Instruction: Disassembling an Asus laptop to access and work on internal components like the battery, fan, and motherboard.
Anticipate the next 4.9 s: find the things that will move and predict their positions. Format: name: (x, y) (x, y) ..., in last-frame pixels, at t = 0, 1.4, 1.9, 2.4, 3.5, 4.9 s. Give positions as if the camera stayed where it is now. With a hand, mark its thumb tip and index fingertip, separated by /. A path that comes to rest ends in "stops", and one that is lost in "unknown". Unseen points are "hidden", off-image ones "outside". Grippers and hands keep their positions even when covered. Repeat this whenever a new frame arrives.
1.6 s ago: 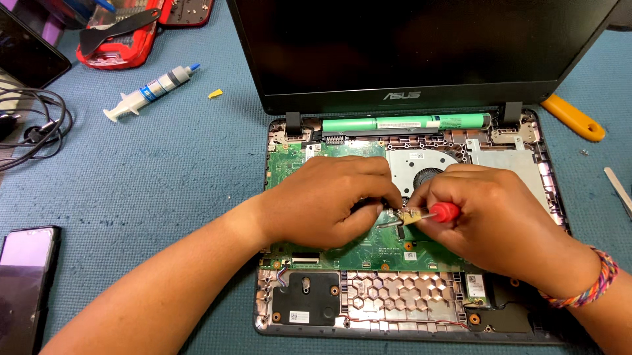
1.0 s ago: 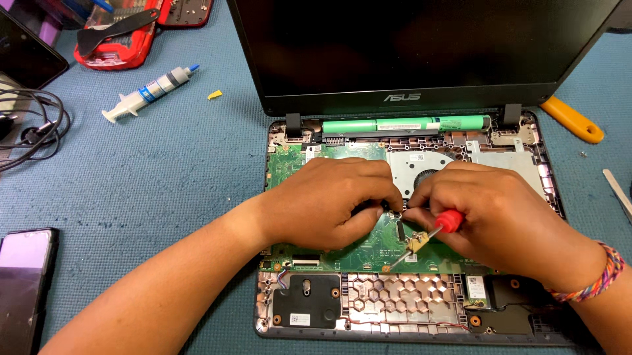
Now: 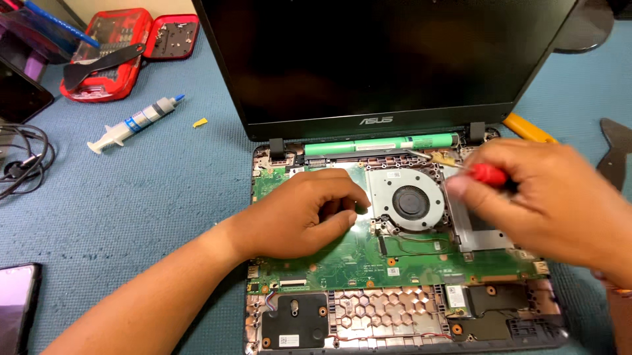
red and black screwdriver: (486, 175) (631, 179) (631, 179) hidden hidden hidden
metal tweezers: hidden (470, 153) (464, 173) (453, 209) (450, 226) (448, 240)
left hand: (352, 213)/(366, 212) (348, 220)/(362, 218) (344, 235)/(367, 229) (345, 243)/(371, 232) (342, 223)/(363, 212) (349, 245)/(371, 229)
right hand: (455, 186)/(474, 196) (466, 160)/(458, 154) (459, 180)/(453, 175) (442, 216)/(440, 214) (442, 226)/(431, 224) (427, 248)/(414, 247)

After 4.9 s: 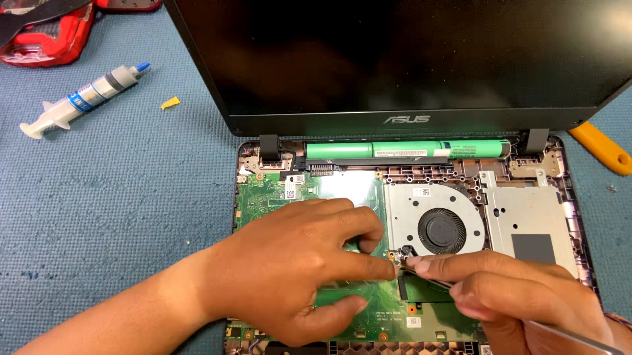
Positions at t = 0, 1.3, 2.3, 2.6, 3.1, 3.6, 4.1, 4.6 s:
metal tweezers: (504, 314) (506, 298) (508, 304) (507, 305) (508, 311) (512, 315) (502, 298) (486, 265)
left hand: (361, 303)/(392, 276) (374, 313)/(401, 268) (371, 312)/(397, 257) (369, 310)/(398, 262) (368, 318)/(397, 260) (367, 325)/(402, 270) (380, 314)/(395, 274) (364, 271)/(404, 268)
right hand: (466, 308)/(446, 298) (504, 300)/(484, 271) (474, 283)/(448, 277) (469, 292)/(449, 275) (471, 297)/(443, 259) (472, 306)/(432, 271) (515, 289)/(452, 266) (476, 261)/(497, 254)

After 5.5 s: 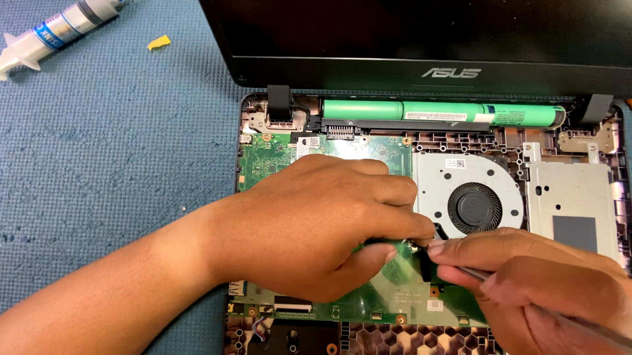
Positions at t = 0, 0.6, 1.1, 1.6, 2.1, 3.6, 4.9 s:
metal tweezers: (533, 307) (529, 309) outside outside hidden (509, 278) hidden
thin fan cable: hidden hidden (485, 266) (485, 266) (485, 266) (475, 246) (493, 264)
left hand: (383, 250)/(425, 244) (388, 253)/(418, 245) (399, 259)/(427, 244) (421, 286)/(449, 236) (416, 329)/(454, 262) (430, 329)/(446, 244) (455, 346)/(463, 251)
right hand: (468, 299)/(478, 280) (496, 290)/(445, 267) outside outside outside (524, 264)/(494, 253) unknown

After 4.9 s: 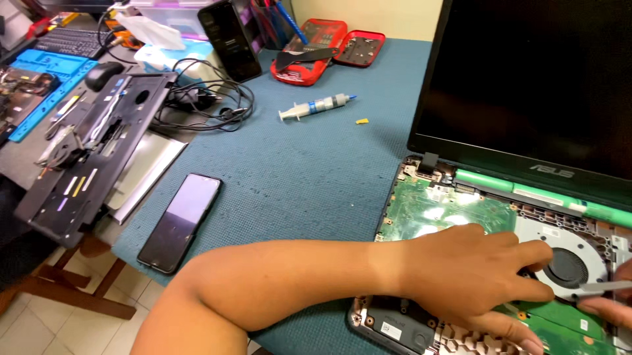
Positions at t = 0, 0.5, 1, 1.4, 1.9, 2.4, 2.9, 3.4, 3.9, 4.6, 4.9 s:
metal tweezers: hidden hidden outside outside outside outside (629, 342) (624, 330) outside outside outside
left hand: (527, 343)/(546, 298) (525, 335)/(543, 300) (512, 318)/(544, 295) (500, 293)/(536, 279) (503, 293)/(534, 278) (501, 293)/(531, 279) (501, 294)/(534, 278) (506, 290)/(535, 277) (503, 292)/(530, 279) (496, 301)/(533, 279) (495, 304)/(537, 280)

